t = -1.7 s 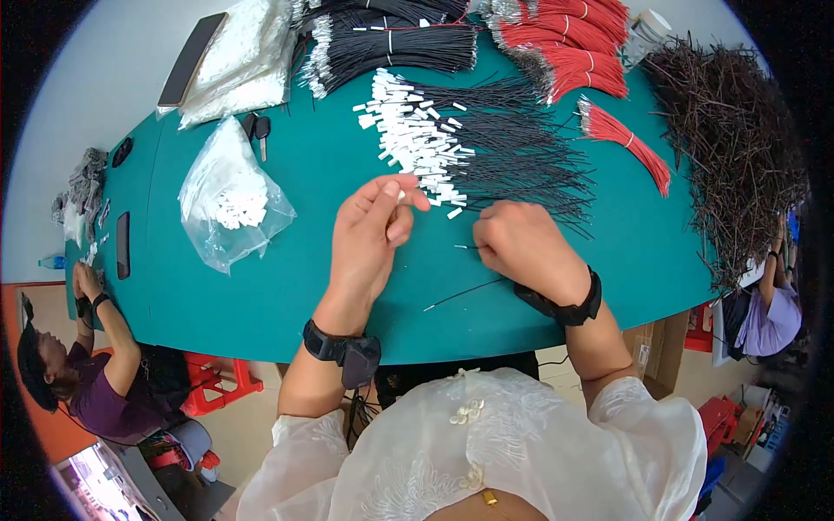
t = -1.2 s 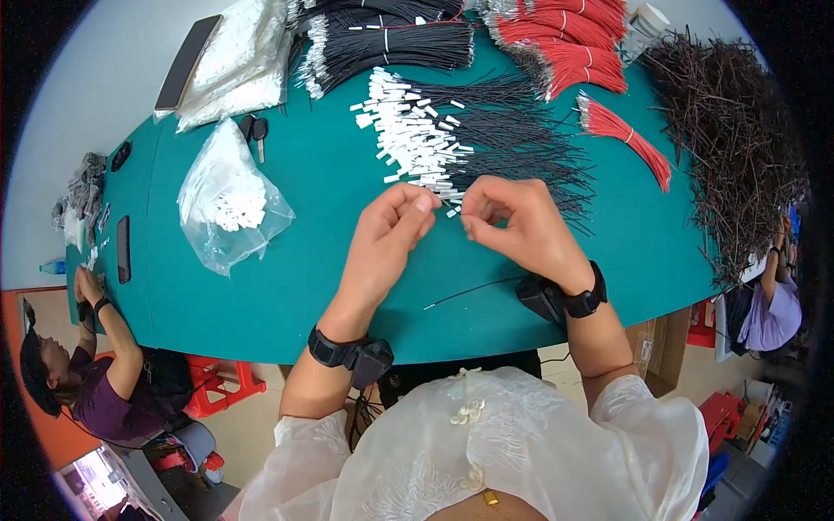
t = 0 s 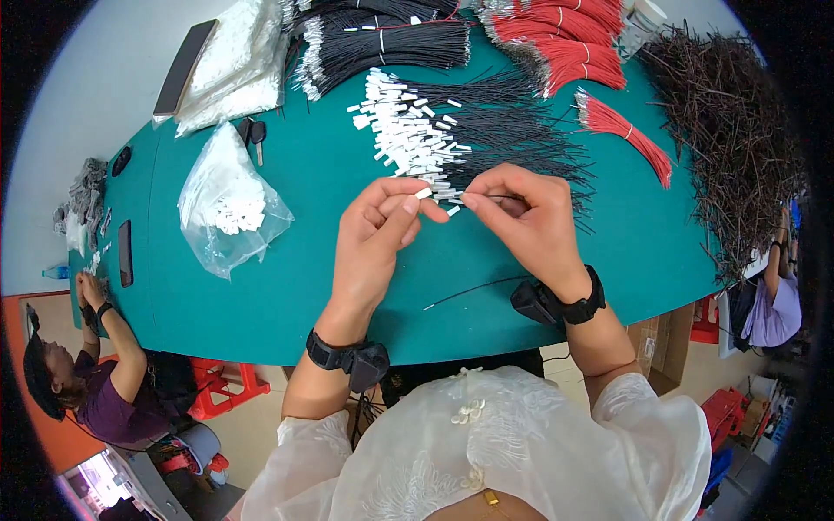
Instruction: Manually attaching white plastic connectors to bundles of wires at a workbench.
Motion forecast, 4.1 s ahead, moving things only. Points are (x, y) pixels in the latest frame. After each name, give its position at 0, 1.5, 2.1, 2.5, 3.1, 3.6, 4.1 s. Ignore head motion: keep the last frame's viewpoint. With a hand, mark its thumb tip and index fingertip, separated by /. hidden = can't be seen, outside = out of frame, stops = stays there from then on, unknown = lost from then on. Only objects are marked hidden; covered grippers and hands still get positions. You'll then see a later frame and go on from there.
small white plastic connector: (422, 194) (421, 196) (429, 199) (421, 197) (427, 205) (431, 209) (439, 214)
left hand: (415, 196)/(428, 182) (410, 196)/(412, 189) (414, 200)/(416, 192) (417, 204)/(410, 187) (422, 213)/(416, 195) (427, 216)/(420, 200) (432, 221)/(426, 205)
right hand: (471, 199)/(474, 191) (468, 199)/(472, 195) (468, 204)/(472, 201) (473, 202)/(475, 200) (467, 207)/(471, 202) (463, 210)/(467, 207) (464, 215)/(465, 210)

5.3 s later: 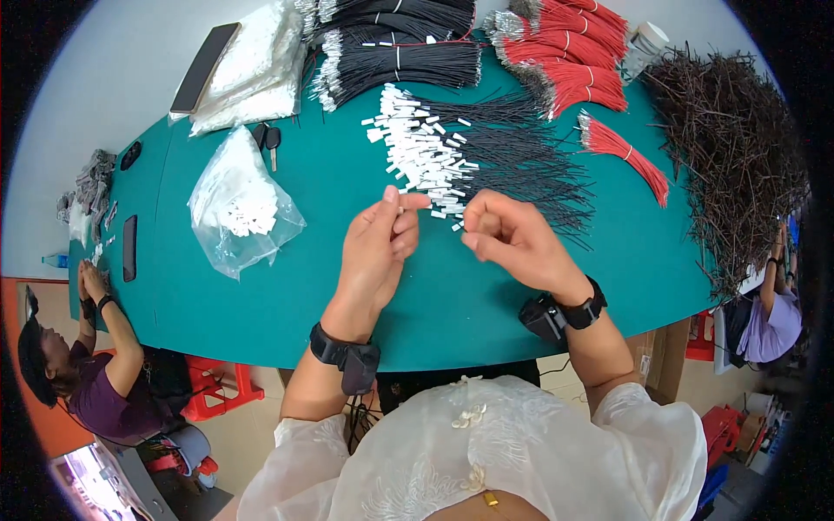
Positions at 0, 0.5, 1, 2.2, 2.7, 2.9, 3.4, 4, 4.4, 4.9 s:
single black wire: (493, 237) (503, 220) (501, 217) (498, 222) (495, 226) (495, 226) (489, 227) hidden hidden hidden
small white plastic connector: (399, 198) (437, 211) (427, 215) (436, 220) (438, 223) (442, 225) (441, 224) hidden hidden hidden
small white plastic connector: hidden hidden hidden hidden hidden hidden hidden (421, 236) (438, 247) (430, 204)
left hand: (388, 188)/(425, 191) (435, 216)/(441, 197) (419, 210)/(421, 203) (425, 217)/(425, 215) (430, 225)/(424, 220) (433, 229)/(427, 222) (432, 224)/(427, 218) (391, 185)/(437, 182) (437, 211)/(463, 202) (431, 210)/(433, 208)
right hand: (464, 245)/(476, 249) (475, 221)/(474, 213) (473, 217)/(475, 210) (471, 223)/(473, 223) (466, 227)/(468, 227) (465, 226)/(467, 226) (468, 226)/(468, 221) (446, 256)/(438, 229) (447, 252)/(441, 232) (464, 226)/(458, 209)

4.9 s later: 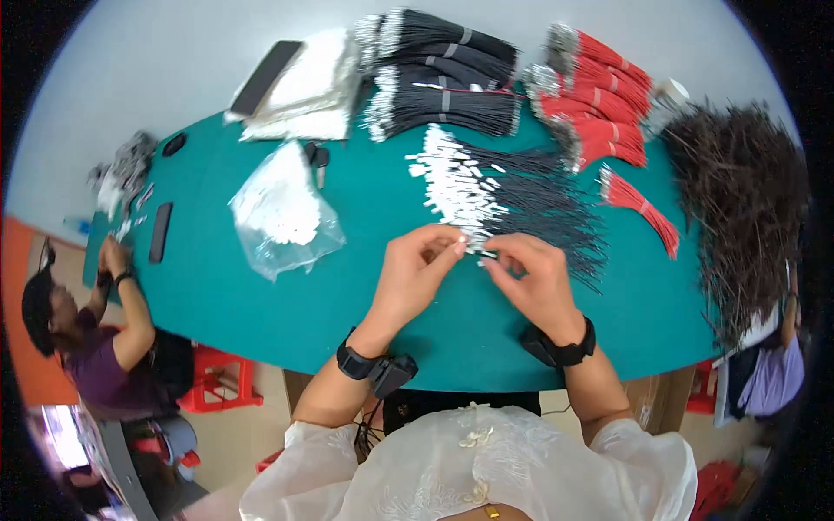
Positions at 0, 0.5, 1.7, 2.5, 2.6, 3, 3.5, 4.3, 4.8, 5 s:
pile of black wires with white connectors: (503, 201) (503, 201) (511, 208) (498, 186) (498, 183) (490, 196) (500, 258) (496, 270) stops
small bundle of red wires: (641, 206) (641, 206) (641, 206) (641, 206) (641, 206) (641, 206) (639, 203) (551, 158) (481, 182) (483, 187)
white rubber band: (644, 207) (644, 207) (644, 207) (644, 207) (644, 207) (644, 207) (622, 192) (575, 164) (499, 184) (502, 190)
left hand: (463, 245)/(464, 243) (309, 238)/(303, 231) (336, 188)/(311, 159) (490, 218)/(475, 154) (490, 220)/(476, 151) (479, 230)/(474, 167) (476, 290)/(481, 230) (497, 224)/(483, 164) (460, 187)/(460, 173) (460, 191)/(458, 179)
right hand: (490, 262)/(487, 247) (498, 264)/(498, 258) (575, 269)/(578, 242) (519, 212)/(510, 166) (515, 204)/(504, 151) (507, 229)/(496, 179) (624, 216)/(623, 179) (584, 178)/(578, 155) (500, 195)/(497, 172) (500, 202)/(500, 180)

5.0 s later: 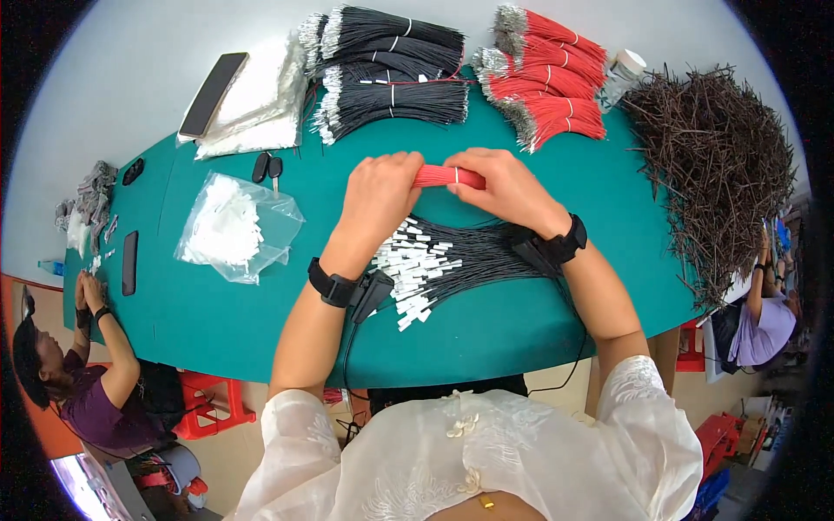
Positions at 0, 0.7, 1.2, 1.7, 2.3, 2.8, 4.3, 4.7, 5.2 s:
pile of black wires with white connectors: (455, 259) (455, 259) (455, 259) (455, 259) (455, 259) (455, 259) (455, 251) (453, 226) (447, 201)
small bundle of red wires: (437, 176) (436, 166) (438, 165) (431, 162) (432, 163) (456, 151) (446, 159) stops
white rubber band: (457, 176) (456, 157) (454, 156) (467, 151) (585, 157) hidden (597, 181) stops
left hand: (414, 182)/(411, 171) (417, 179)/(406, 176) (414, 177)/(406, 177) (418, 176)/(400, 172) (410, 183)/(391, 173) (426, 163)/(416, 146) (439, 290)/(443, 224) (435, 261)/(437, 202) (434, 226)/(436, 173)
right hand: (455, 189)/(453, 167) (463, 164)/(466, 153) (463, 157)/(464, 157) (475, 157)/(471, 157) (584, 157)/(586, 151) (609, 181)/(610, 173) (482, 274)/(465, 223) (477, 241)/(459, 195) (476, 215)/(459, 179)

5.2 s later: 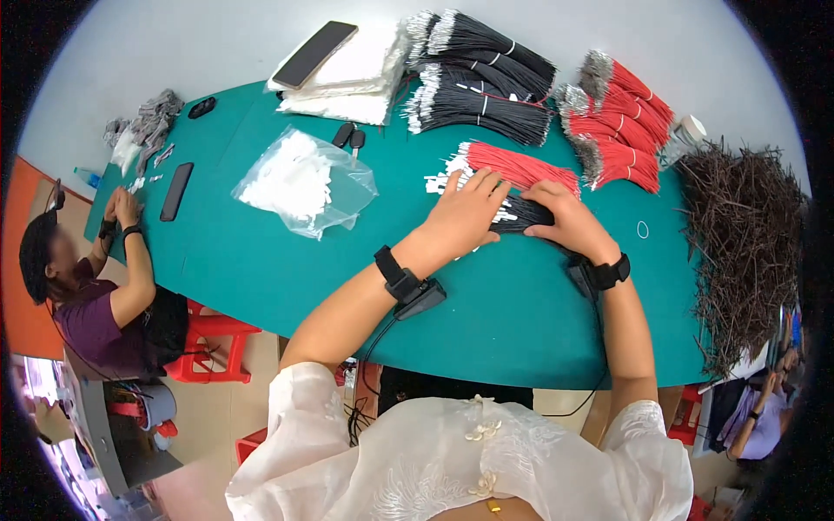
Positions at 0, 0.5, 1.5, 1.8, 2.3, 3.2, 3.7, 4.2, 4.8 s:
black wire with white connector: hidden hidden (464, 210) (491, 168) (490, 185) (496, 164) (519, 182) stops
single red wire: hidden hidden hidden (525, 161) (542, 164) (542, 178) (536, 184) stops
left hand: (493, 234)/(506, 185) (447, 248)/(432, 231) (470, 208)/(470, 205) (501, 173)/(498, 172) (503, 184)/(503, 187) (488, 147)/(496, 149) (514, 173)/(520, 168) (512, 174)/(518, 171) (497, 159)/(511, 160)
right hand: (532, 233)/(525, 197) (530, 186)/(530, 163) (520, 162)/(525, 159) (530, 159)/(533, 158) (545, 161)/(548, 161) (552, 180)/(549, 176) (547, 181)/(548, 176) (543, 187)/(545, 179) (546, 183)/(551, 184)

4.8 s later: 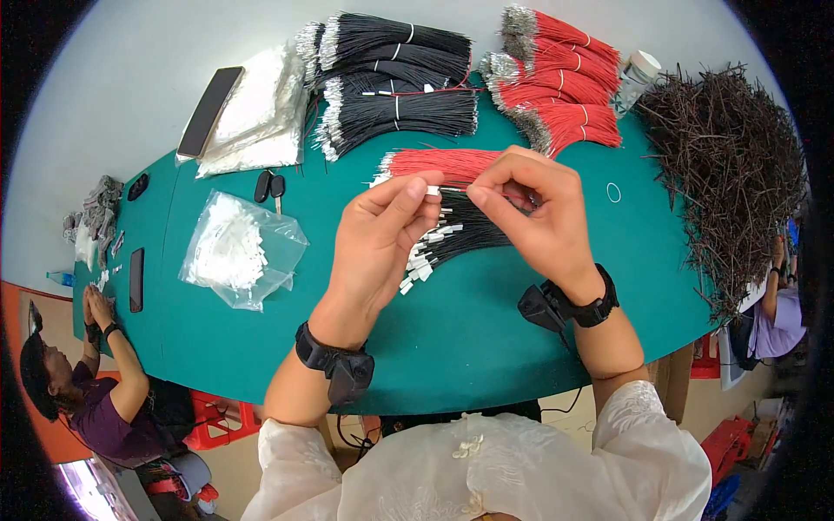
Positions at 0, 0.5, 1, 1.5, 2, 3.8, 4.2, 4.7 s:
black wire with white connector: (448, 191) (449, 191) (454, 187) (454, 192) (456, 201) (492, 329) stops
single red wire: (469, 190) (470, 189) (476, 185) (474, 191) (469, 200) (499, 329) stops
black wire with white connector: hidden hidden hidden hidden hidden (403, 194) (409, 179) (437, 183)
single red wire: hidden hidden hidden hidden hidden (481, 167) (496, 179) (465, 177)
left hand: (411, 180)/(432, 173) (413, 181)/(425, 181) (423, 187)/(429, 175) (429, 196)/(428, 179) (440, 206)/(438, 193) (412, 201)/(409, 197) (404, 172)/(408, 173) (432, 180)/(450, 168)
right hand: (477, 192)/(484, 192) (476, 192)/(484, 191) (483, 188)/(488, 189) (480, 192)/(487, 195) (474, 200)/(481, 201) (488, 169)/(488, 163) (506, 178)/(503, 168) (475, 184)/(471, 174)

